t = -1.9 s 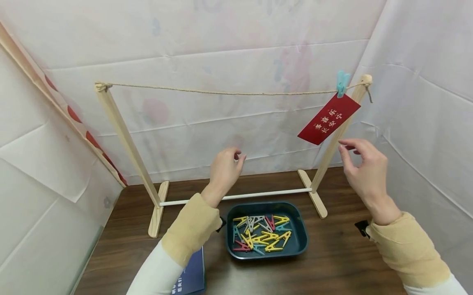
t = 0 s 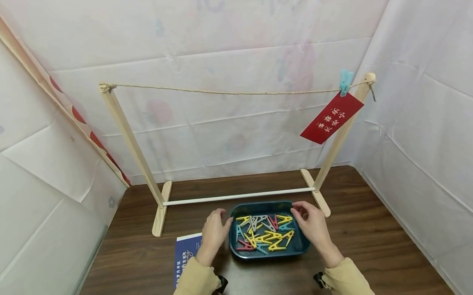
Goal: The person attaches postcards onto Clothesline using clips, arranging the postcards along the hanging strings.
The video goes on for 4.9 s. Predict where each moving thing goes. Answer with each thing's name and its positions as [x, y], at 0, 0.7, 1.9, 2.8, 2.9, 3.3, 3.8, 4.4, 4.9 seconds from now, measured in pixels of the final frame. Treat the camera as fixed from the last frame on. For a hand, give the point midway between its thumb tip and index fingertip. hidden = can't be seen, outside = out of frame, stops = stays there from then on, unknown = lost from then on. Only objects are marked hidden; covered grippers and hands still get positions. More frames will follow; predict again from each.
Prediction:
left hand: [222, 217] [223, 226] stops
right hand: [286, 209] [274, 212] [267, 215] [266, 220] [266, 221] [266, 221] [266, 222] [267, 220] [267, 217]

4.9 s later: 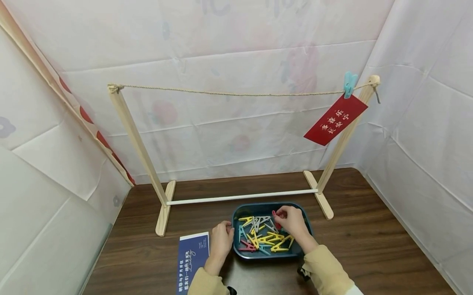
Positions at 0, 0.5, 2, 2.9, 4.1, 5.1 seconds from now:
red clothespin: [276, 219] [274, 219] [270, 220] [269, 221] [265, 224] [265, 230]
left hand: [226, 228] [226, 228] [250, 228] [259, 227] [255, 231] [254, 234]
right hand: [270, 218] [268, 218] [266, 216] [267, 219] [266, 223] [266, 229]

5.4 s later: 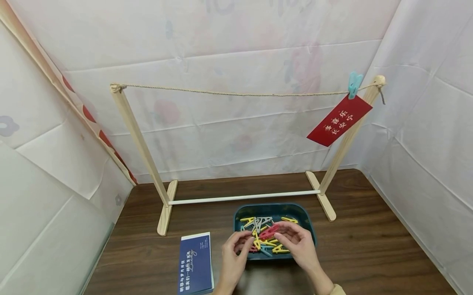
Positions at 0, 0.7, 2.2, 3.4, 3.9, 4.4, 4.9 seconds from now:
red clothespin: [270, 232] [275, 237] [282, 243] stops
left hand: [247, 236] [212, 243] [186, 266] [179, 269] [179, 270] [178, 270] [177, 266]
right hand: [270, 231] [276, 235] [283, 240] stops

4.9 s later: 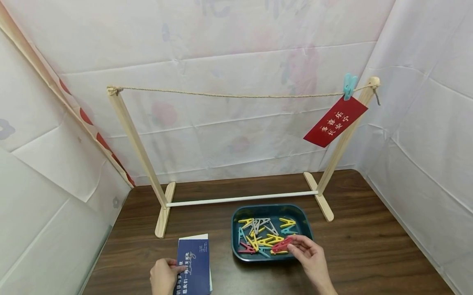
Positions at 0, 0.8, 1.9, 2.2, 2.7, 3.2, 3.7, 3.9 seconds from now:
red clothespin: [282, 244] [288, 238] [301, 211] [304, 200] [309, 180] [307, 156] [302, 138] [302, 131]
navy blue postcard with white writing: [193, 268] [201, 266] [218, 239] [224, 229] [234, 211] [244, 194] [253, 178] [257, 175]
left hand: [175, 268] [182, 267] [200, 240] [206, 230] [216, 212] [227, 194] [237, 179] [241, 175]
right hand: [283, 243] [288, 237] [301, 211] [304, 201] [308, 180] [304, 156] [296, 137] [296, 130]

